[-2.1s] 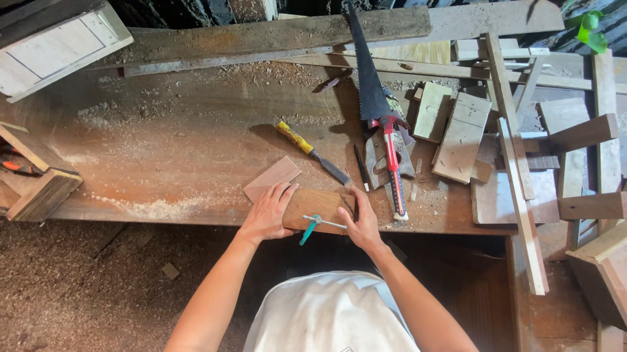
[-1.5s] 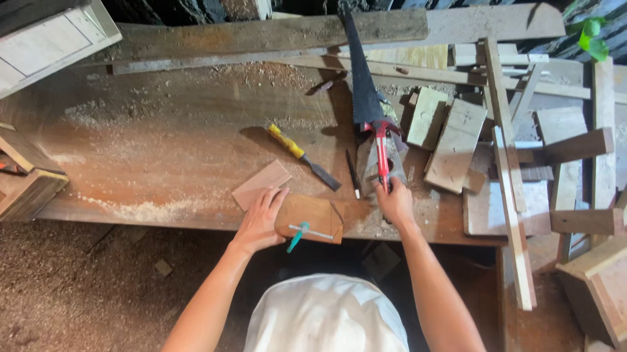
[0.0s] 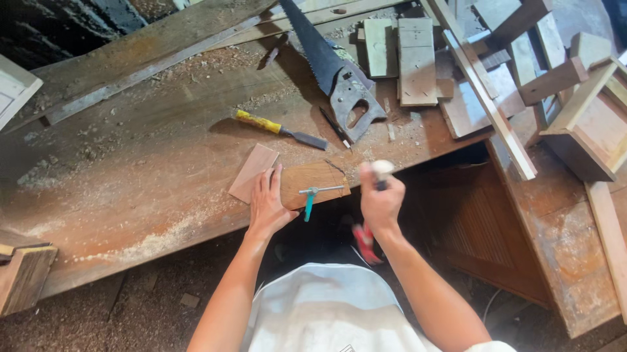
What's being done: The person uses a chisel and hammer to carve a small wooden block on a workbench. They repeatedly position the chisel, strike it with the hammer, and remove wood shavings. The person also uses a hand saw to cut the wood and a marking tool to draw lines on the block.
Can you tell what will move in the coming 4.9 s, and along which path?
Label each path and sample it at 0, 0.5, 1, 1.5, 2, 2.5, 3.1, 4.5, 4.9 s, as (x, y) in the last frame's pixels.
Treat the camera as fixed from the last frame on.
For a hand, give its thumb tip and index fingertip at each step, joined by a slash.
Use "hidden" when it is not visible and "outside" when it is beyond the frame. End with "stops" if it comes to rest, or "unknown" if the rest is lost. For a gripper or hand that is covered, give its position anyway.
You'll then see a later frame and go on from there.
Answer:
red claw hammer: (370, 223) (371, 214) (387, 221) (377, 223) (374, 211) (369, 201) (365, 212) (390, 178) (393, 187)
left hand: (298, 214)/(278, 164) (297, 213)/(277, 165) (297, 213)/(277, 165) (297, 213)/(277, 165) (298, 213)/(278, 166) (297, 214)/(278, 166) (298, 213)/(278, 166) (262, 143)/(255, 130) (262, 144)/(254, 140)
right hand: (368, 170)/(365, 190) (377, 165)/(378, 185) (360, 171)/(370, 186) (353, 178)/(361, 194) (366, 169)/(367, 188) (381, 155)/(382, 177) (361, 181)/(367, 203) (382, 155)/(391, 174) (377, 173)/(382, 187)

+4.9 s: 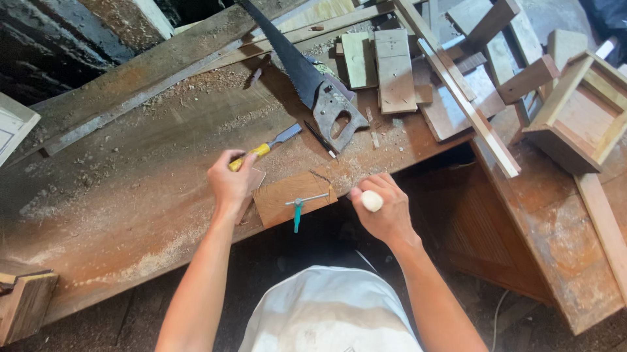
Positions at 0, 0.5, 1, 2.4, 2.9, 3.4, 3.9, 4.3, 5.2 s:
red claw hammer: (370, 200) (358, 219) (375, 238) (379, 208) (379, 204) (373, 206) stops
yellow-handled chisel: (266, 148) (248, 235) (295, 249) (316, 244) (306, 221) (294, 221) (270, 223) (271, 217) (284, 236)
left hand: (252, 160)/(245, 156) (252, 238)/(235, 239) (291, 226)/(297, 243) (325, 255)/(320, 257) (312, 231)/(306, 230) (292, 230)/(297, 221) (289, 201)/(286, 201) (289, 205)/(288, 201) (284, 224)/(287, 238)
right hand: (358, 185)/(365, 199) (372, 210)/(363, 212) (366, 255)/(372, 238) (381, 224)/(380, 224) (377, 223)/(374, 220) (369, 223)/(368, 220) (361, 220)/(364, 217) (364, 220)/(366, 218) (364, 222)/(367, 222)

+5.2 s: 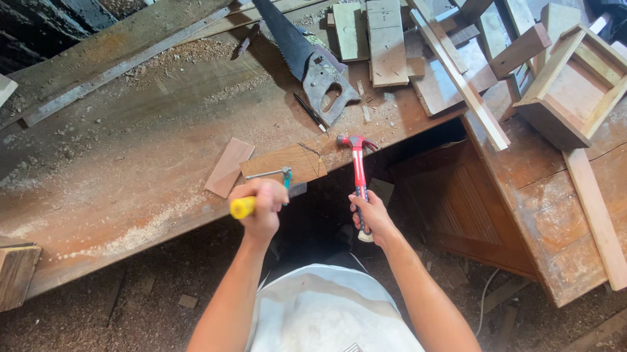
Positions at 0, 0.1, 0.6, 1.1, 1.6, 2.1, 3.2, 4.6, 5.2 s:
red claw hammer: (360, 180) (361, 178) (360, 180) (360, 180) (360, 179) (361, 179) (362, 180) (349, 165) (284, 257)
yellow-handled chisel: (266, 199) (283, 189) (291, 178) (295, 173) (296, 175) (283, 191) (270, 196) (271, 206) (273, 204)
left hand: (267, 189)/(271, 204) (288, 191)/(283, 197) (298, 178)/(292, 184) (306, 170)/(304, 177) (302, 170)/(303, 178) (281, 193)/(282, 198) (231, 194)/(253, 198) (262, 201)/(269, 211) (265, 194)/(273, 209)
right hand: (350, 196)/(353, 197) (350, 197)/(353, 197) (351, 196)/(353, 196) (352, 196)/(354, 196) (352, 195)/(354, 196) (352, 196)/(355, 196) (354, 198)/(356, 198) (352, 197)/(357, 190) (306, 279)/(310, 252)

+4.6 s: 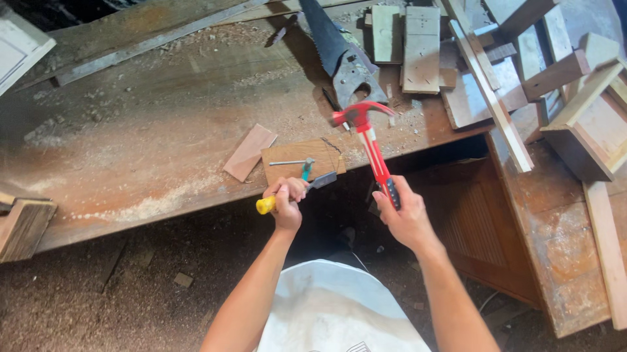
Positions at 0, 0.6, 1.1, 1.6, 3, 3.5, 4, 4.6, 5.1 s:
red claw hammer: (377, 161) (308, 239) (297, 261) (299, 253) (278, 264) (306, 244) (291, 255) (276, 202) (291, 171)
right hand: (376, 193)/(382, 187) (328, 263)/(334, 238) (316, 283)/(316, 245) (316, 277)/(318, 244) (305, 286)/(309, 258) (322, 278)/(329, 249) (311, 281)/(316, 246) (313, 265)/(296, 211) (304, 209)/(306, 196)

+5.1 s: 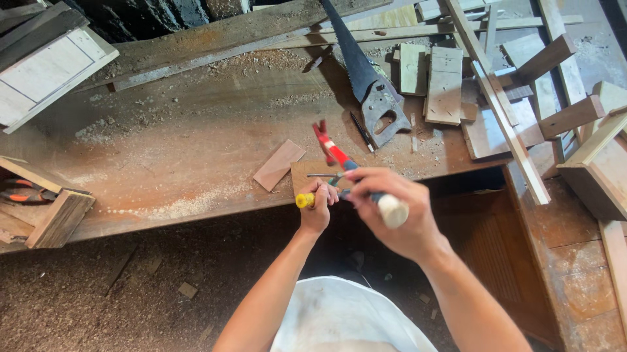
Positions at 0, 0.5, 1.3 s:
red claw hammer: (345, 164) (345, 130) (390, 124)
yellow-handled chisel: (323, 198) (328, 196) (337, 195)
left hand: (324, 184)/(328, 197) (326, 181)/(331, 193) (324, 178)/(331, 185)
right hand: (354, 199)/(358, 186) (361, 112)/(353, 99) (418, 81)/(415, 104)

